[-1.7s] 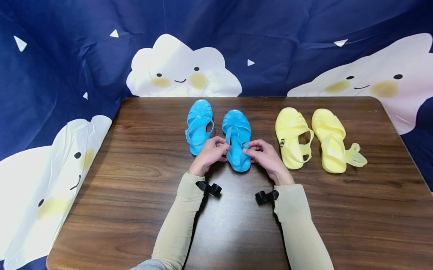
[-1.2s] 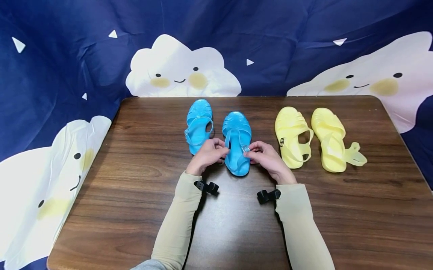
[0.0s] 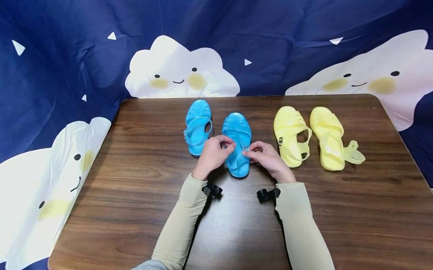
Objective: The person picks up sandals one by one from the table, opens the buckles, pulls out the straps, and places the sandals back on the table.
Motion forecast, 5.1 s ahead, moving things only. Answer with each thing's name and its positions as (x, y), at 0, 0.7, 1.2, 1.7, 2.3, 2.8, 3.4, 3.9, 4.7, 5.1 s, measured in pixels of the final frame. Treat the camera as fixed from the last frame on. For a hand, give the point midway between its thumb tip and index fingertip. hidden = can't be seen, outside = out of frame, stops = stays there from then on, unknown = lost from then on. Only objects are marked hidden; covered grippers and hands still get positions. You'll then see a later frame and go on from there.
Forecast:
left hand: (239, 145) (248, 153) stops

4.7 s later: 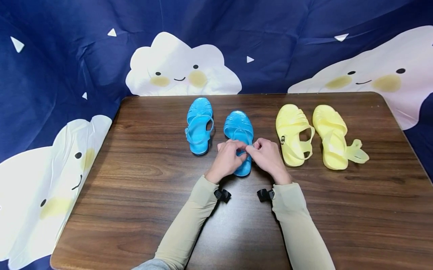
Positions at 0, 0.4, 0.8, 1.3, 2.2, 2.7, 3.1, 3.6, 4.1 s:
left hand: (253, 152) (253, 153) (254, 153) (254, 152) (254, 152) (254, 149) (252, 144) stops

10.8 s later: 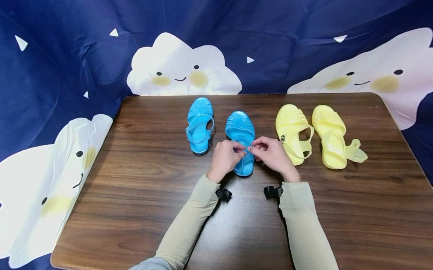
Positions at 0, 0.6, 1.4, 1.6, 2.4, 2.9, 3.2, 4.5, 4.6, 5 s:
blue jelly sandal: (242, 141) (242, 142) (241, 143) (241, 143) (241, 142) (242, 139) (243, 135) (245, 126) stops
left hand: (251, 151) (244, 139) (236, 138) (238, 138) (240, 137) (240, 135) (240, 134) (242, 132) stops
right hand: (255, 147) (254, 148) (255, 151) (254, 151) (254, 151) (256, 147) (257, 144) (260, 141) (260, 141) (261, 138)

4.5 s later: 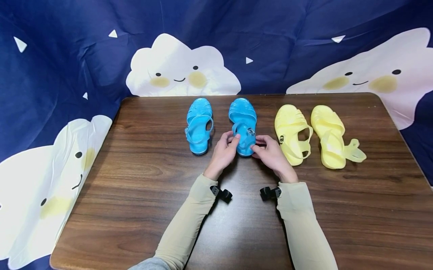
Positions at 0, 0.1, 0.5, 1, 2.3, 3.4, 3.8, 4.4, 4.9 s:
blue jelly sandal: (200, 126) (200, 126) (200, 126) (200, 126) (199, 127) (200, 130) (201, 127) (209, 123) (227, 128)
left hand: (241, 132) (241, 132) (241, 132) (221, 120) (194, 130) (198, 137) (196, 137) (201, 138) (213, 144)
right hand: (259, 141) (259, 141) (260, 138) (261, 127) (214, 136) (214, 135) (213, 136) (226, 126) (240, 132)

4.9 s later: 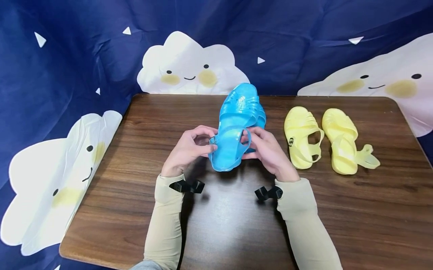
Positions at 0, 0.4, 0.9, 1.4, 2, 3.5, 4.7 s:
blue jelly sandal: (236, 127) (249, 135) (262, 146) (273, 162) (277, 180) (273, 196) (271, 194)
left hand: (221, 144) (234, 153) (249, 163) (259, 178) (263, 194) (261, 207) (262, 210)

